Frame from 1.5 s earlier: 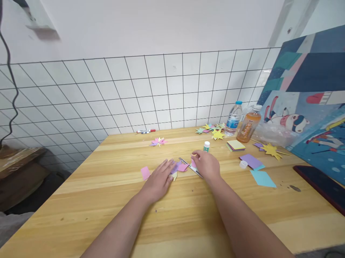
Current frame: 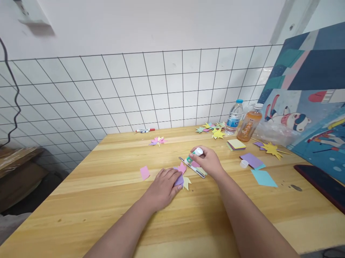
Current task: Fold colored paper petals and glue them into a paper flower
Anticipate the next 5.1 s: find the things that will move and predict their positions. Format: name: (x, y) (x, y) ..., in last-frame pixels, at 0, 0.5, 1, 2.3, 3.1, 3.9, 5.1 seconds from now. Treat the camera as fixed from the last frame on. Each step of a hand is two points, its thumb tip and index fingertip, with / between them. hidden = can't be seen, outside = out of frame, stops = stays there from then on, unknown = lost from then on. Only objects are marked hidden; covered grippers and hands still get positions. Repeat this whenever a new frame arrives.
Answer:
green and white glue stick: (194, 156) (185, 163) (185, 164) (193, 159) (183, 166) (181, 165) (186, 164)
left hand: (181, 186)/(184, 175) (182, 187)/(185, 177) (184, 188)/(185, 179) (181, 188)/(178, 181) (194, 202)/(185, 181) (193, 200)/(184, 182) (194, 198)/(187, 181)
right hand: (190, 155)/(192, 155) (180, 163)/(183, 163) (179, 165)/(182, 162) (187, 158)/(188, 159) (179, 168)/(179, 168) (177, 166)/(178, 165) (181, 166)/(182, 166)

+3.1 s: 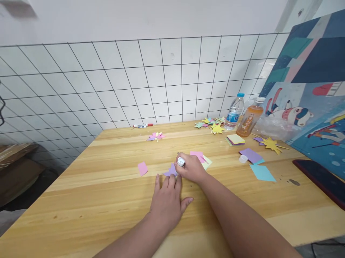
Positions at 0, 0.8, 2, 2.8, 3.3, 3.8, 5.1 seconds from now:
purple, pink and yellow paper flower: (172, 171) (173, 171) (176, 169) (180, 170) (183, 173) (176, 173) (177, 172)
green and white glue stick: (181, 162) (179, 161) (183, 159) (184, 157) (190, 153) (189, 154) (179, 160)
left hand: (192, 197)/(183, 177) (191, 195)/(182, 178) (192, 193)/(185, 176) (190, 191)/(185, 177) (185, 184)/(183, 179) (181, 181)/(177, 174) (190, 192)/(185, 178)
right hand: (177, 164)/(177, 163) (174, 161)/(176, 160) (179, 162)/(180, 162) (180, 157)/(181, 157) (186, 150)/(187, 152) (186, 151)/(186, 153) (175, 162)/(176, 161)

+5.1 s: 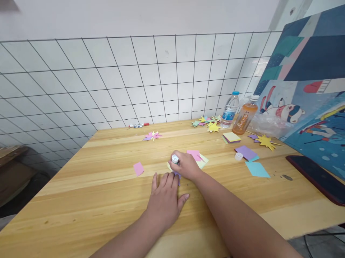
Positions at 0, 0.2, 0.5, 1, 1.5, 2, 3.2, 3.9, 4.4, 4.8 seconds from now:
green and white glue stick: (175, 159) (175, 159) (176, 158) (185, 152) (178, 159) (177, 157) (206, 138) (205, 141) stops
thin rolled pink paper stem: (202, 158) (202, 158) (202, 158) (202, 158) (202, 158) (202, 158) (202, 158) (201, 156) (190, 155) (176, 167)
left hand: (187, 192)/(181, 177) (187, 192)/(182, 177) (186, 192)/(182, 179) (169, 185)/(178, 183) (182, 188)/(183, 180) (185, 191)/(184, 181) (163, 174)/(164, 166) (157, 166)/(161, 162) (165, 168)/(166, 164) (169, 172)/(172, 168)
right hand: (171, 162)/(172, 161) (170, 162)/(172, 160) (171, 161)/(173, 159) (181, 150)/(182, 151) (174, 160)/(175, 160) (172, 159)/(174, 159) (203, 141)/(206, 138) (204, 156)/(204, 157) (194, 155)/(193, 157) (180, 166)/(179, 168)

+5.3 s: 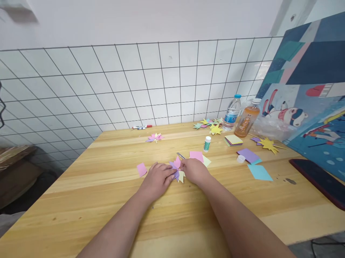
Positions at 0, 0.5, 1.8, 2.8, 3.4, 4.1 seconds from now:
small pink paper piece: (141, 169) (141, 169) (141, 169) (170, 171) (174, 169) (177, 169)
left hand: (174, 175)/(179, 172) (172, 174)/(179, 172) (144, 167)/(137, 168) (171, 176)/(170, 163) (171, 172)/(174, 173) (174, 180)/(179, 178)
right hand: (181, 168)/(182, 170) (184, 169)/(179, 172) (182, 162)/(180, 167) (173, 164)/(173, 164) (177, 166)/(177, 165) (178, 168)/(180, 164)

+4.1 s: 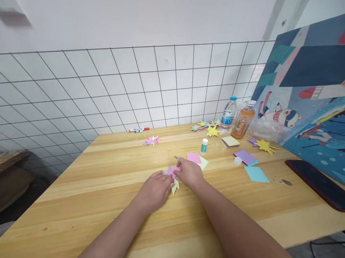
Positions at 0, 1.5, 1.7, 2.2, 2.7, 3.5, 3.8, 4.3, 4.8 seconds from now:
purple, pink and yellow paper flower: (172, 178) (169, 179) (168, 180) (169, 180) (164, 163) (149, 161) (150, 161) (154, 161) (155, 160)
thin rolled pink paper stem: hidden hidden hidden hidden (167, 173) (156, 170) (157, 170) stops
left hand: (172, 184)/(176, 182) (166, 179)/(175, 172) (165, 177)/(174, 173) (167, 177)/(174, 173) (148, 168)/(164, 161) (151, 163)/(148, 160) (152, 163)/(149, 160) (155, 164)/(152, 161) (157, 164)/(153, 161)
right hand: (175, 171)/(178, 167) (176, 174)/(179, 178) (174, 177)/(177, 179) (175, 177)/(177, 179) (165, 174)/(167, 172) (161, 172)/(160, 175) (159, 170)/(158, 170) (159, 174)/(159, 175) (159, 171)/(159, 173)

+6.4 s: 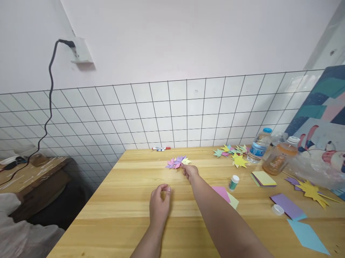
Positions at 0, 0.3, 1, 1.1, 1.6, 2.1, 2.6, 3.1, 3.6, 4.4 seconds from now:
purple, pink and yellow paper flower: hidden hidden (191, 158) (191, 158) (191, 159) (184, 161) (181, 163) stops
pink square paper sheet: (222, 193) (222, 193) (222, 193) (222, 193) (222, 193) (222, 193) (222, 193) (222, 193) (225, 195) (210, 236)
left hand: (171, 189)/(169, 186) (170, 188)/(170, 188) (169, 187)/(170, 189) (169, 187)/(169, 189) (171, 189)/(172, 195) (171, 187)/(172, 193) (171, 186)/(172, 194) (173, 194)/(176, 197) (211, 245)/(216, 255) (206, 225)/(210, 225)

